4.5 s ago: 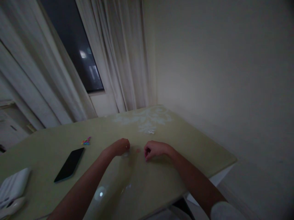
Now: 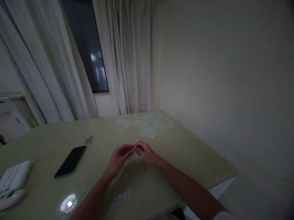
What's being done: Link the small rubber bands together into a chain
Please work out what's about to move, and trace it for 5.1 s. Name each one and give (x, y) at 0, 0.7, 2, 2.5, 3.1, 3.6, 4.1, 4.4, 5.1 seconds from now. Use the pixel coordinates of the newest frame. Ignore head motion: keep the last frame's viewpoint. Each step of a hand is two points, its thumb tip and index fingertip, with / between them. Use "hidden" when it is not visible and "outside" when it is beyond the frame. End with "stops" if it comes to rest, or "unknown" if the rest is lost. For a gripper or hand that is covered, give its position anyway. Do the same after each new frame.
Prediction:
right hand: (133, 147)/(135, 150) (140, 154)/(139, 153) (140, 153)/(139, 154) (140, 156)/(139, 155) (140, 156)/(140, 156) (141, 153)/(140, 153) (135, 150)/(136, 151) (134, 150)/(136, 151) (133, 151)/(133, 153)

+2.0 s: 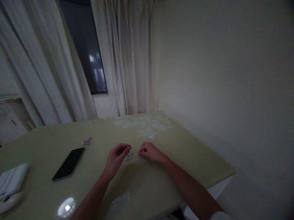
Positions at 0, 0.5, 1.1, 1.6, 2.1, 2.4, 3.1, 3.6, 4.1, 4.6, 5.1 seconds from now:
small pink rubber band: (130, 148) (131, 149) (131, 149) (131, 149) (135, 152) (135, 152) (133, 151) (133, 151) (133, 151) hidden hidden
left hand: (131, 149)/(130, 148) (132, 150)/(132, 149) (131, 149)/(133, 148) (132, 150)/(133, 148) (135, 153)/(134, 153) (136, 153)/(135, 152) (133, 152)/(133, 153) (134, 152)/(133, 151) (134, 152)/(133, 152) (126, 150)/(128, 150) (127, 151)/(129, 151)
right hand: (139, 154)/(138, 155) (139, 157)/(138, 156) (140, 157)/(139, 157) (140, 154)/(139, 154) (134, 151)/(135, 152) (133, 151)/(135, 152) (133, 152)/(132, 154) (133, 150)/(133, 150) (133, 151)/(132, 151) (133, 157)/(129, 154) (132, 164)/(128, 164)

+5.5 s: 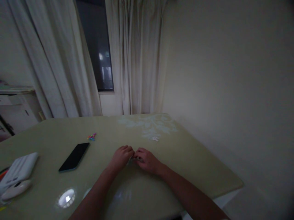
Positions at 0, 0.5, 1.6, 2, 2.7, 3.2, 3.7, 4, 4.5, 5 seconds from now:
clear plastic box: (131, 159) (130, 158) (134, 159) (134, 159) (161, 137) stops
clear lid with white label: (155, 139) (153, 140) (137, 156) (136, 155) (162, 135) stops
bunch of small rubber bands: (130, 156) (130, 158) (135, 160) (135, 160) (153, 146) (162, 138) stops
left hand: (132, 155)/(134, 158) (131, 151)/(135, 147) (134, 165)/(135, 150) (133, 164)/(136, 152) (137, 160)/(139, 150) (138, 169)/(143, 164) (141, 165)/(144, 166) stops
right hand: (135, 160)/(133, 160) (152, 143)/(153, 138) (135, 164)/(135, 154) (136, 165)/(135, 155) (160, 137)/(160, 133) (132, 167)/(126, 156) (137, 165)/(129, 156) stops

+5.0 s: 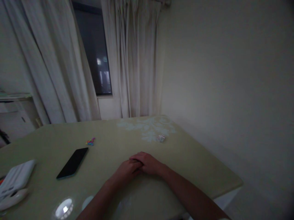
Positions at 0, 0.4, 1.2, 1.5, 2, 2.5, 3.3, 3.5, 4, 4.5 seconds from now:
clear plastic box: (162, 139) (162, 139) (162, 139) (153, 146) (136, 158) (134, 163) (130, 155) (127, 154) (132, 155) (136, 156)
clear lid with white label: (162, 137) (162, 137) (162, 137) (153, 143) (136, 155) (135, 159) (148, 140) (155, 143) stops
bunch of small rubber bands: (162, 139) (162, 139) (162, 139) (157, 144) (147, 153) (135, 164) (131, 156) (128, 154) (132, 155) (137, 156)
left hand: (140, 170)/(144, 168) (140, 169)/(144, 168) (141, 169)/(143, 169) (139, 164)/(141, 167) (134, 166)/(134, 151) (132, 170)/(134, 156) (130, 161)/(129, 148) (127, 158)/(127, 145) (125, 157)/(135, 146) (125, 155)/(136, 147)
right hand: (138, 170)/(129, 160) (138, 169)/(129, 160) (138, 163)/(134, 153) (156, 142)/(158, 134) (136, 166)/(132, 156) (136, 173)/(132, 155) (145, 151)/(147, 138) (152, 150)/(155, 141) (135, 163)/(136, 148) (133, 166)/(135, 152)

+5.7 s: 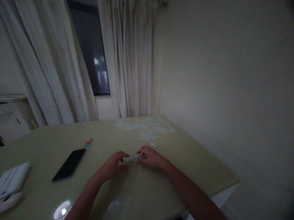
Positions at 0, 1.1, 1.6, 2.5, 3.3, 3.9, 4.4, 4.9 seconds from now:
clear plastic box: (135, 159) (115, 158) stops
left hand: (125, 165)/(129, 156) (134, 162)/(135, 160) (132, 158)/(136, 154) (137, 161)/(137, 155) (136, 165)/(134, 151) (133, 155)/(137, 152) (132, 161)/(134, 154) (134, 156)/(136, 155)
right hand: (137, 163)/(136, 154) (137, 163)/(136, 160) (137, 155)/(134, 155) (138, 161)/(136, 159) (138, 164)/(136, 151) (136, 154)/(134, 154) (139, 166)/(137, 153) (138, 154)/(135, 155)

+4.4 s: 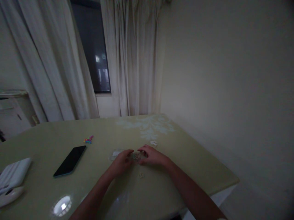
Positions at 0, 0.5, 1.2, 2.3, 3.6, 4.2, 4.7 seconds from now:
small yellow rubber band: hidden hidden hidden (130, 159) hidden (128, 149) (128, 150)
left hand: (133, 159)/(135, 152) (134, 154)/(136, 153) (138, 158)/(141, 156) (118, 149)/(119, 146) (129, 159)/(131, 161) (126, 151)/(130, 149) (127, 150)/(129, 149)
right hand: (139, 164)/(137, 152) (138, 153)/(136, 153) (141, 158)/(138, 156) (146, 149)/(141, 149) (146, 147)/(144, 148) (147, 150)/(144, 151) (146, 150)/(144, 151)

